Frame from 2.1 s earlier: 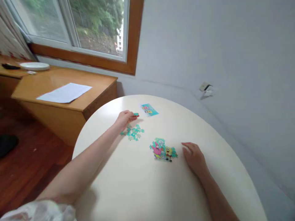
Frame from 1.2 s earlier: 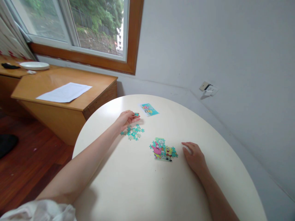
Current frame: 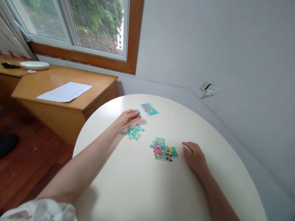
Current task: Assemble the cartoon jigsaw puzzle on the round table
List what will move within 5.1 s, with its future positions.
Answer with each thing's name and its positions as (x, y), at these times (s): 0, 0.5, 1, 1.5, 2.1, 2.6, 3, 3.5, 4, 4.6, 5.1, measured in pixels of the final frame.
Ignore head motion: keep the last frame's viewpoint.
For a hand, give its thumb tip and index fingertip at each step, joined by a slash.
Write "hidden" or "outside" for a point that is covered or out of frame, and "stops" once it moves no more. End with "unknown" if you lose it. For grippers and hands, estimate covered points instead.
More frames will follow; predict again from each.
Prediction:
teal jigsaw piece: (138, 112) (138, 113) (139, 114) (138, 115) (140, 118) (148, 126) (155, 139) (155, 145) (153, 149) stops
left hand: (137, 114)/(135, 112) (139, 114)/(137, 112) (141, 114)/(139, 113) (139, 115)/(139, 112) (141, 118)/(142, 115) (148, 125)/(147, 124) (155, 140)/(153, 139) (154, 145)/(153, 144) (152, 148)/(152, 150) (150, 149)/(152, 152) (149, 149)/(151, 151)

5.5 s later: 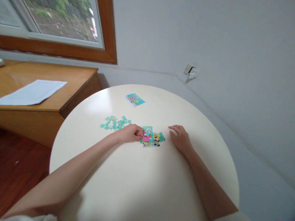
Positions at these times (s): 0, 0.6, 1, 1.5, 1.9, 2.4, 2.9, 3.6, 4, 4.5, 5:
left hand: (138, 138)/(140, 140) (138, 138)/(140, 139) (139, 137)/(140, 140) (139, 137)/(139, 139) (139, 138)/(138, 139) (140, 135)/(137, 135) (139, 129)/(137, 130) (117, 105)/(116, 109) (113, 105)/(113, 109) (118, 109)/(119, 111) (126, 118)/(127, 120)

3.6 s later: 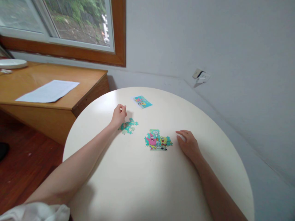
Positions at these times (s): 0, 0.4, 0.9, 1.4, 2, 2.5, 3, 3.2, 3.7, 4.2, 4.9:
left hand: (126, 106)/(124, 111) (122, 106)/(122, 110) (126, 110)/(127, 112) (133, 120)/(134, 121) (134, 121)/(135, 122) (131, 119)/(135, 120) (138, 125)/(137, 123) (138, 126)/(137, 124) (138, 125)/(138, 123) (139, 125)/(139, 124) (139, 122)/(137, 124)

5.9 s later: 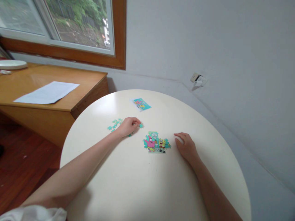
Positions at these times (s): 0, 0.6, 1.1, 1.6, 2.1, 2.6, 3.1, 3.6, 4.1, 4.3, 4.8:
teal jigsaw piece: (142, 125) (142, 126) (149, 130) (156, 138) (157, 141) (165, 137) (165, 138) (163, 140) stops
left hand: (137, 125)/(140, 125) (140, 125)/(141, 126) (146, 128)/(147, 130) (153, 137)/(153, 139) (154, 139)/(155, 142) (154, 140)/(156, 140) (152, 144)/(157, 139) (153, 147)/(158, 144) stops
right hand: (177, 138)/(173, 135) (177, 138)/(174, 135) (178, 137)/(175, 132) (164, 140)/(161, 136) (160, 143)/(158, 142) (168, 138)/(167, 139) (168, 138)/(168, 140) (166, 139)/(165, 141) stops

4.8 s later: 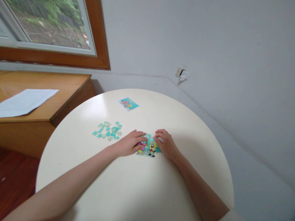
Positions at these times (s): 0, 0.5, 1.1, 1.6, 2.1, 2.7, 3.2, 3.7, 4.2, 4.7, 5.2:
right hand: (155, 137)/(154, 140) (155, 137)/(155, 140) (154, 138)/(155, 141) (154, 138)/(155, 141) (153, 138)/(155, 140) (154, 138)/(156, 140) (158, 134)/(159, 135) stops

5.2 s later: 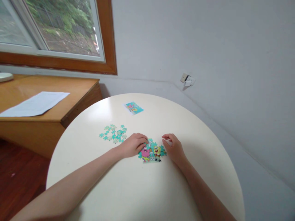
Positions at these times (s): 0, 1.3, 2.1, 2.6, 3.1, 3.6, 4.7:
teal jigsaw piece: hidden hidden hidden hidden hidden (123, 125) (134, 141)
left hand: (146, 144)/(149, 146) (131, 130)/(128, 123) (131, 131)/(130, 132) (132, 131)/(130, 134) (128, 123)/(125, 130) (125, 119)/(122, 124) unknown
right hand: (164, 140)/(163, 139) (164, 140)/(163, 139) (164, 141)/(163, 140) (164, 141)/(163, 140) (164, 141)/(163, 140) (165, 139)/(164, 139) (135, 146)/(132, 145)

